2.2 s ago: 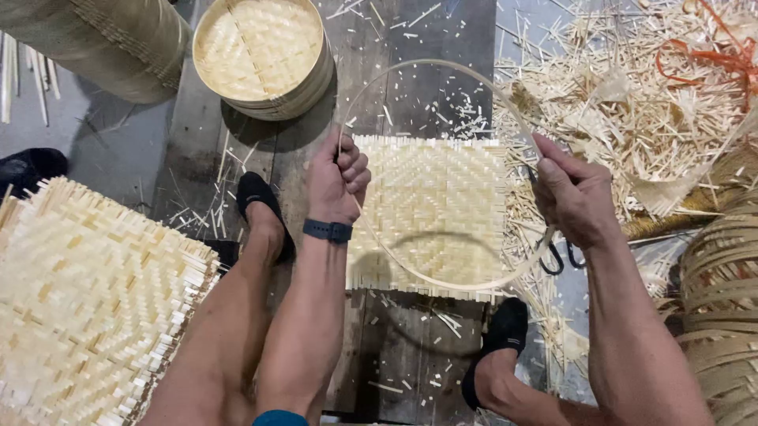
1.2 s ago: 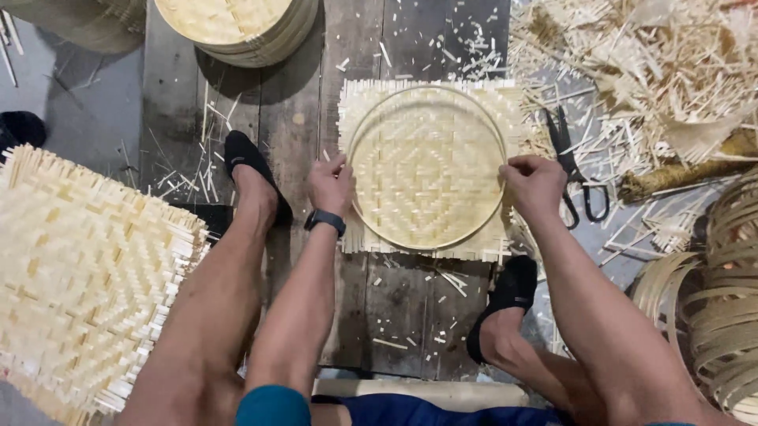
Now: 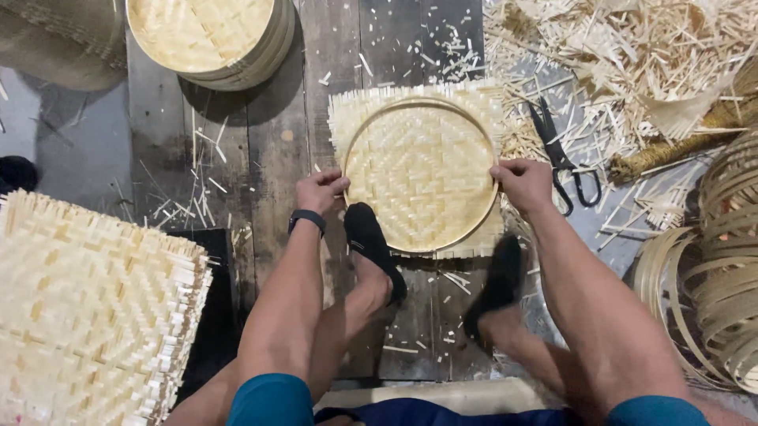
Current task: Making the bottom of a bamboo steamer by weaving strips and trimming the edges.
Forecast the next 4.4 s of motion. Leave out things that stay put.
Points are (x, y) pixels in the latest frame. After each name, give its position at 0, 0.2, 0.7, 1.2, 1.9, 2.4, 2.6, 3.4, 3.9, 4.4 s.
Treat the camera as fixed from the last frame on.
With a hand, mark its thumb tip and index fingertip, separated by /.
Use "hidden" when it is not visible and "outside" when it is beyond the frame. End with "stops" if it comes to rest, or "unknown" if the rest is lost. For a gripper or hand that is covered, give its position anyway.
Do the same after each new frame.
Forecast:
thin bamboo hoop: (420, 175) (417, 173) (422, 142) (417, 135) (420, 162) (400, 163) (400, 163) (407, 146) (413, 197) (420, 190)
woven bamboo mat: (419, 170) (419, 170) (419, 133) (416, 130) (418, 158) (401, 162) (401, 162) (408, 142) (414, 196) (422, 189)
black scissors: (559, 159) (559, 159) (559, 159) (559, 159) (559, 159) (559, 159) (559, 159) (559, 159) (559, 159) (535, 186)
left hand: (345, 181)/(341, 173) (342, 180)/(337, 173) (406, 90)/(406, 85) (403, 86)/(399, 100) (365, 116)/(360, 127) (291, 153)/(300, 164) (284, 169)/(289, 175) (289, 157)/(312, 151) (349, 168)/(319, 166) (455, 183)/(412, 147)
right hand: (493, 171)/(495, 168) (492, 170)/(495, 166) (385, 231)/(386, 189) (425, 86)/(424, 92) (461, 106)/(459, 129) (515, 87)/(527, 110) (573, 104)/(586, 119) (513, 140)/(481, 158) (507, 193)/(515, 186) (527, 226)/(532, 219)

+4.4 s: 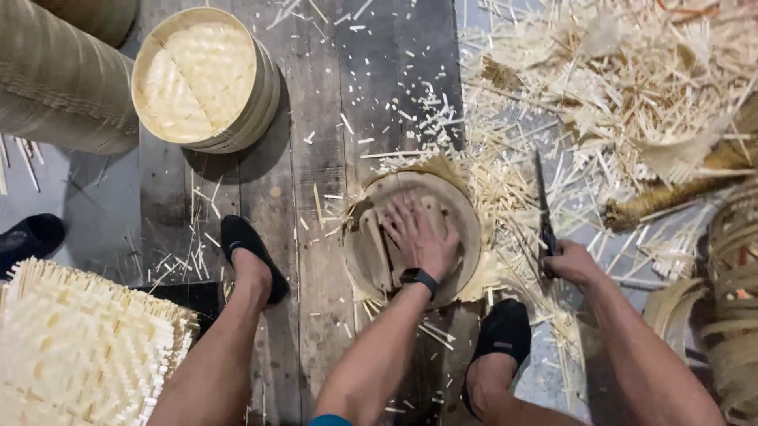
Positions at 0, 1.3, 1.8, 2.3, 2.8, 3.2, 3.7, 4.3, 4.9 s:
thin bamboo hoop: (413, 239) (411, 241) (408, 245) (409, 246) (406, 243) (407, 243) (403, 244) (402, 244) (397, 246)
round wooden mold: (413, 239) (410, 242) (407, 245) (409, 246) (405, 244) (406, 243) (402, 245) (400, 244) (396, 246)
black scissors: (546, 227) (471, 203) (480, 213) (471, 201) (465, 197) (477, 204) (465, 201) (454, 190) (455, 197)
left hand: (454, 228)/(406, 195) (452, 255)/(428, 201) (441, 273)/(439, 215) (435, 280)/(443, 220) (450, 240)/(405, 218) (450, 265)/(413, 223) (432, 282)/(416, 231) (405, 281)/(417, 240) (439, 255)/(400, 206)
right hand: (543, 267)/(550, 259) (492, 229)/(521, 216) (499, 242)/(528, 231) (490, 225)/(519, 213) (486, 227)/(511, 212) (490, 231)/(517, 215) (480, 226)/(513, 217) (477, 212)/(500, 199) (485, 215)/(501, 216)

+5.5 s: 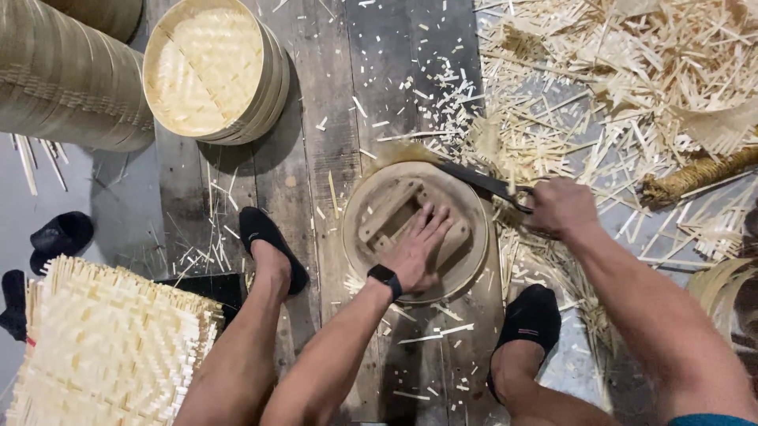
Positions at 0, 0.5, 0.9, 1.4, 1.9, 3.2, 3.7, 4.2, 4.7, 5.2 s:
thin bamboo hoop: (415, 232) (419, 232) (427, 229) (430, 233) (430, 237) (440, 241) (445, 242) (449, 233) (440, 233) (438, 218)
round wooden mold: (415, 232) (419, 232) (427, 229) (431, 234) (431, 239) (431, 244) (439, 248) (442, 237) (439, 236) (438, 217)
black scissors: (497, 188) (490, 189) (486, 182) (486, 182) (486, 183) (589, 185) (594, 180) stops
left hand: (437, 278)/(450, 214) (478, 239)/(427, 205) (482, 255)/(441, 209) (476, 281)/(453, 223) (449, 299)/(453, 240) (438, 163)/(436, 156) (479, 187)/(462, 186) (389, 192)/(382, 195) (375, 257)/(372, 253) (411, 274)/(407, 276)
right hand: (523, 212)/(548, 209) (524, 213)/(545, 204) (505, 209)/(537, 189) (501, 204)/(540, 190) (514, 211)/(545, 190) (579, 220)/(603, 222) (504, 242)/(506, 243) (509, 254)/(511, 251) (507, 261)/(506, 260) (503, 250)/(505, 253)

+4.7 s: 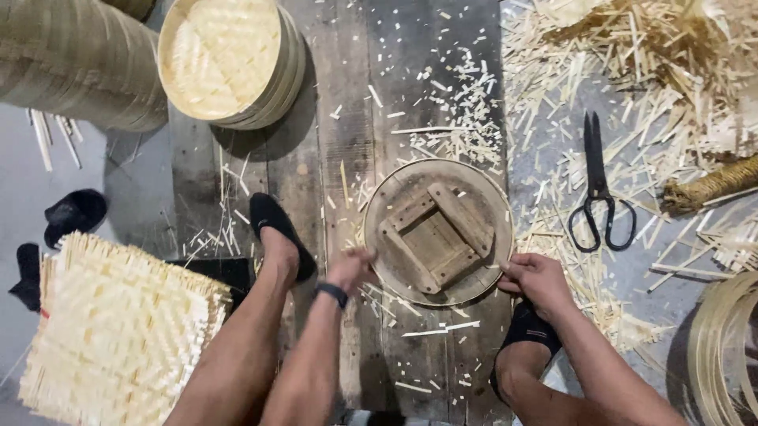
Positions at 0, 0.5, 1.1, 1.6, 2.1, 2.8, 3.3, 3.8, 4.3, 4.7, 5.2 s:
thin bamboo hoop: (438, 233) (437, 215) (422, 201) (396, 151) (402, 193) (421, 148) (199, 45) (205, 44) (174, 61) stops
woven bamboo mat: hidden hidden hidden (399, 151) (402, 193) (421, 151) (200, 47) (205, 45) (175, 64) stops
round wooden mold: (437, 234) (436, 216) (430, 201) (506, 238) (491, 232) (445, 219) (445, 219) (445, 219) (432, 209) (406, 205) (406, 205)
woven bamboo mat: (121, 337) (121, 337) (121, 337) (121, 337) (121, 337) (121, 337) (121, 337) (121, 337) (109, 349) (49, 340) (430, 214)
left hand: (372, 253)/(369, 249) (407, 272)/(403, 274) (401, 248)/(381, 247) (364, 174)/(352, 158) (326, 143)/(324, 166) (397, 226)/(407, 217) (236, 112)/(242, 95) (244, 111)/(248, 96) (196, 258)/(139, 210) (169, 263)/(123, 221) (424, 300)/(455, 271)
right hand: (504, 263)/(504, 262) (500, 252)/(503, 255) (469, 230)/(487, 207) (546, 219)/(508, 204) (525, 236)/(488, 228) (507, 280)/(512, 288) (512, 282)/(516, 282) (506, 280)/(510, 277) (490, 250)/(486, 269) (488, 267)/(481, 283) (522, 215)/(523, 223)

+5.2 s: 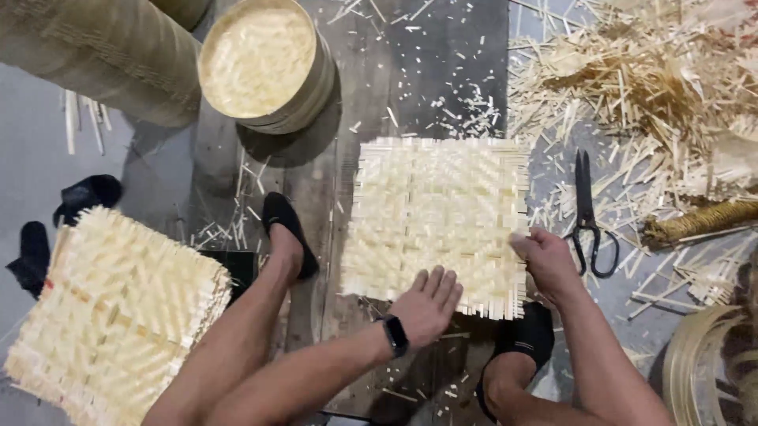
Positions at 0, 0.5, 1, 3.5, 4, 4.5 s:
woven bamboo mat: (436, 227) (442, 217) (466, 214) (451, 211) stops
thin bamboo hoop: hidden hidden hidden hidden (542, 102) (522, 209)
left hand: (427, 302)/(458, 278) (379, 220)/(372, 217) (436, 267)/(439, 263) (644, 232)/(639, 175) (408, 101)/(425, 85) (416, 150)/(435, 141)
right hand: (521, 234)/(521, 242) (466, 236)/(483, 203) (449, 258)/(444, 228) unknown

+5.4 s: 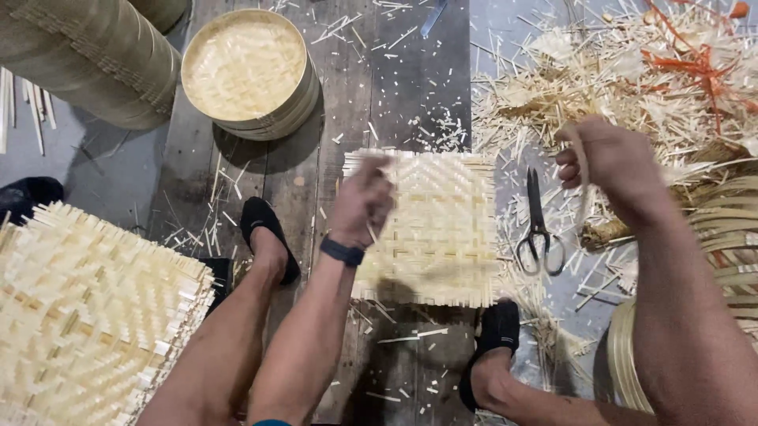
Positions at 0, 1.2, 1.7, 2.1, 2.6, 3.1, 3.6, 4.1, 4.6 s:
woven bamboo mat: (422, 228) (422, 228) (422, 228) (422, 228) (422, 228) (426, 206) (425, 201) (419, 206) (417, 212)
thin bamboo hoop: (476, 183) (416, 213) (416, 219) (418, 229) (416, 235) (419, 229) (415, 223) (409, 226) (408, 230)
left hand: (403, 187)/(410, 173) (348, 216)/(341, 212) (346, 221)/(341, 214) (351, 228)/(345, 222) (352, 228)/(347, 222) (419, 167)/(418, 163) (416, 155)/(412, 161) (416, 158)/(400, 170) (412, 163)/(397, 175)
right hand: (550, 143)/(540, 151) (479, 218)/(484, 202) (478, 219)/(484, 216) (482, 223)/(489, 221) (484, 235)/(487, 233) (387, 297)/(388, 253) (422, 162)/(423, 163) (459, 174)/(464, 189) (451, 167)/(465, 178)

